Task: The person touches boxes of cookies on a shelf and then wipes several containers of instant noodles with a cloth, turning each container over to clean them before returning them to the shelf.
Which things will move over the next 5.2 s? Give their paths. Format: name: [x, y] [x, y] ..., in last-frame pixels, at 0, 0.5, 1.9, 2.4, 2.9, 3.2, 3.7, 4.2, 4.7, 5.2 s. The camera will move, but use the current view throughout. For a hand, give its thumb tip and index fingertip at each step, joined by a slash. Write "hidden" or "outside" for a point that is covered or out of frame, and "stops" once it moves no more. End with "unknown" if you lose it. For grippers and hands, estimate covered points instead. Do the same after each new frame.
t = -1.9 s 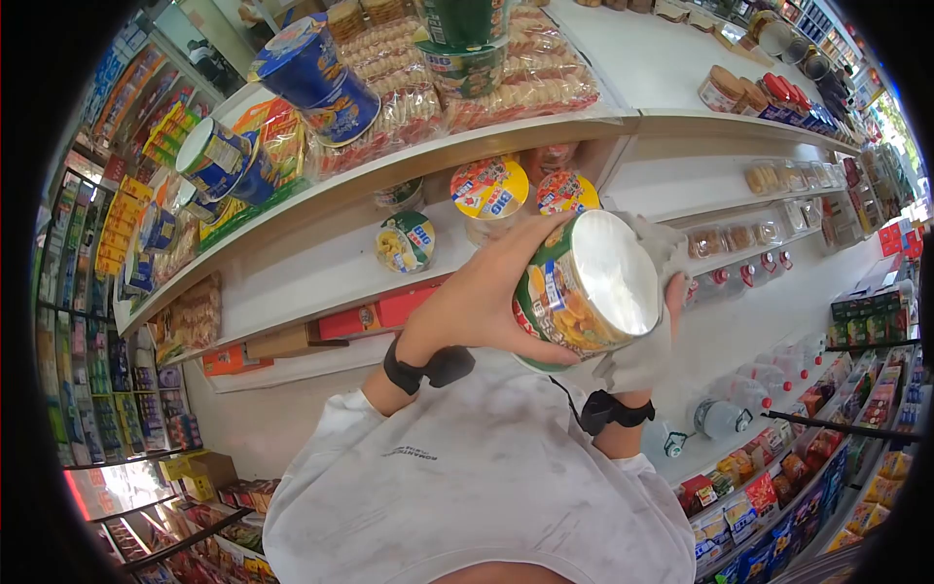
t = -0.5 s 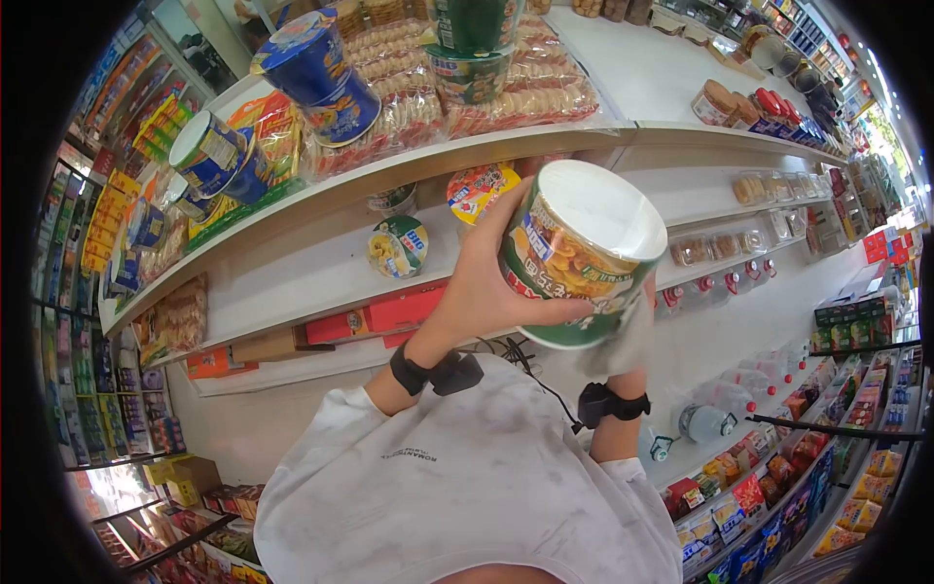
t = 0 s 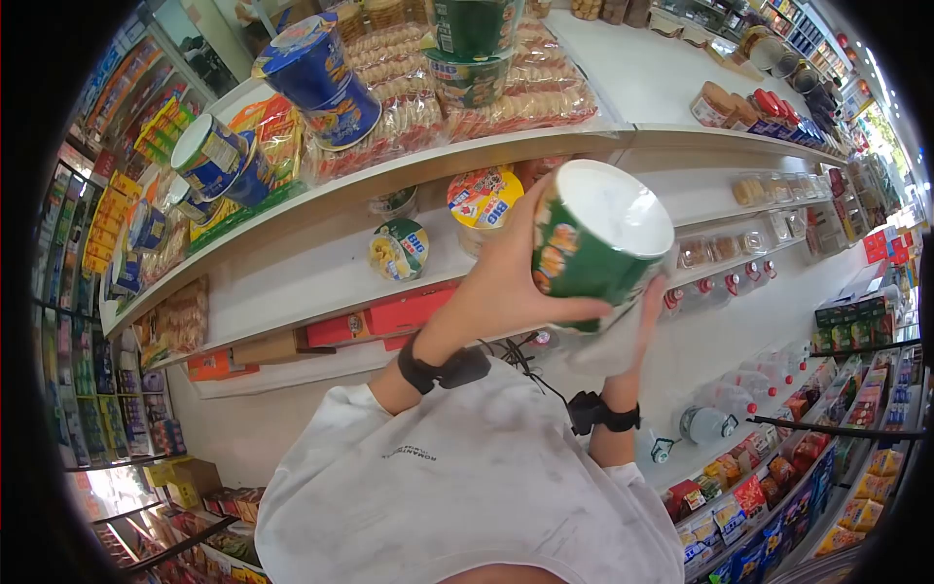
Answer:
green instant noodle cup: [600, 242] [588, 238] [536, 226] [530, 211] [436, 198] [459, 208] [574, 218] [660, 155] [649, 85] [645, 91]
gray cleaning cloth: [610, 342] [671, 269] [593, 271] [464, 222] [507, 253] [514, 294] [610, 254] [686, 261] [729, 308] [712, 304]
left hand: [603, 306]/[562, 182] [531, 216]/[564, 211] [474, 204]/[523, 206] [435, 228]/[480, 217] [379, 199]/[428, 195] [429, 211]/[418, 176] [547, 268]/[571, 172] [668, 202]/[643, 129] [674, 99]/[635, 68] [656, 162]/[649, 154]
right hand: [650, 281]/[633, 252] [659, 293]/[668, 263] [577, 263]/[587, 248] [463, 286]/[446, 235] [513, 250]/[520, 233] [545, 254]/[533, 234] [622, 230]/[615, 215] [690, 261]/[695, 235] [736, 315]/[736, 300] [721, 306]/[714, 299]

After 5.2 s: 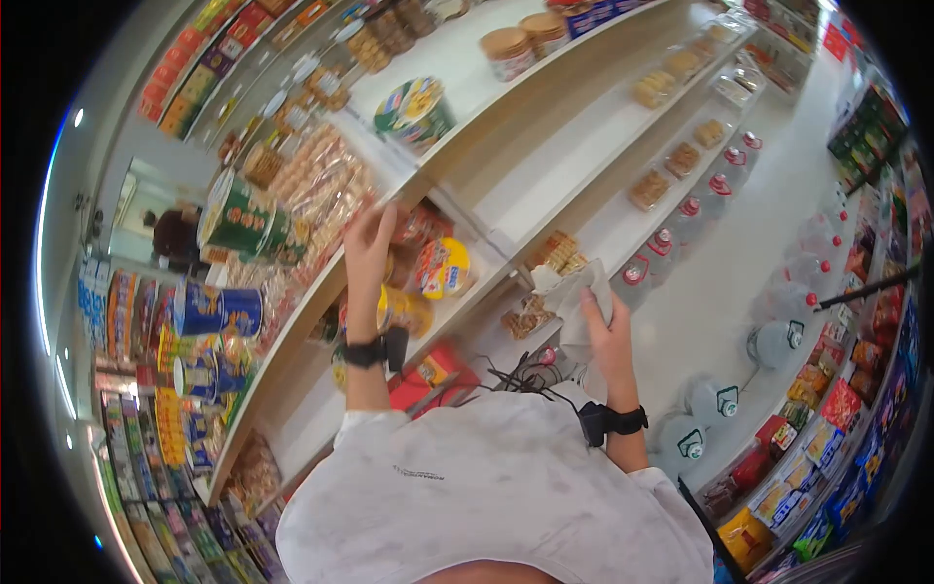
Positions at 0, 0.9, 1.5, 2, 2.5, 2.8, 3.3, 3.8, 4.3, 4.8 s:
green instant noodle cup: [341, 368] [343, 366] [309, 400] [299, 395] [398, 412] [421, 387] [397, 405] [396, 413] [363, 347] [386, 364]
gray cleaning cloth: [575, 299] [390, 368] [342, 383] [349, 412] [461, 350] [534, 351] [416, 406] [398, 378] [416, 374] [466, 405]
left hand: [398, 217]/[398, 208] [364, 374]/[332, 362] [293, 410]/[289, 391] [319, 431]/[254, 377] [374, 447]/[343, 328] [447, 462]/[356, 338] [380, 472]/[360, 361] [416, 459]/[371, 366] [362, 380]/[344, 335] [401, 407]/[322, 321]
right hand: [585, 296]/[582, 287] [386, 359]/[395, 357] [336, 384]/[345, 378] [338, 407]/[336, 369] [479, 385]/[459, 343] [522, 394]/[510, 344] [426, 424]/[408, 364] [386, 379]/[387, 340] [408, 384]/[424, 329] [471, 368]/[484, 326]

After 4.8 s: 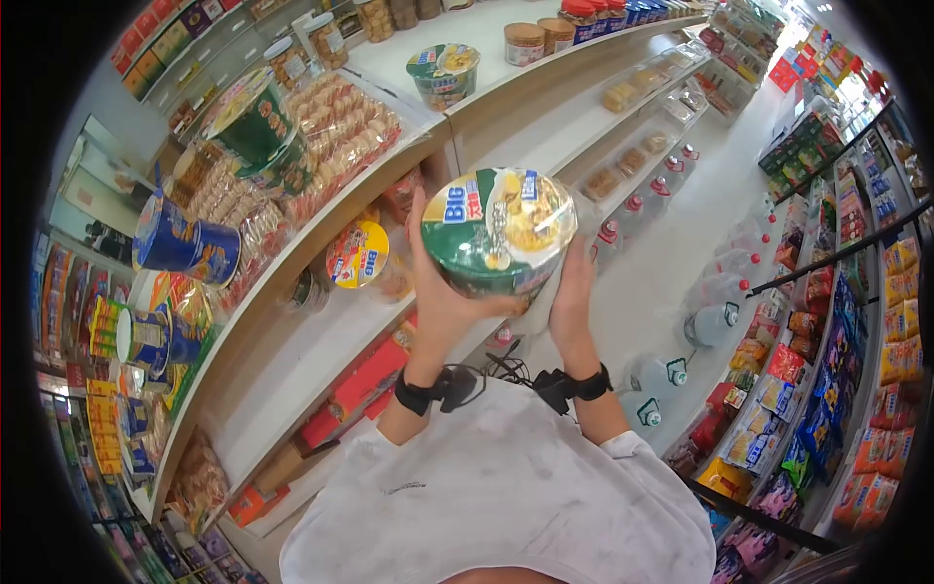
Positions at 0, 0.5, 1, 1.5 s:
green instant noodle cup: [498, 234] [488, 236] [487, 227] [583, 253]
gray cleaning cloth: [546, 296] [559, 255] [568, 273] [655, 297]
left hand: [516, 277]/[423, 189] [424, 223]/[467, 205] [425, 225]/[476, 202] [535, 240]/[566, 224]
right hand: [568, 247]/[560, 223] [540, 269]/[565, 216] [569, 303]/[560, 262] [681, 292]/[643, 277]

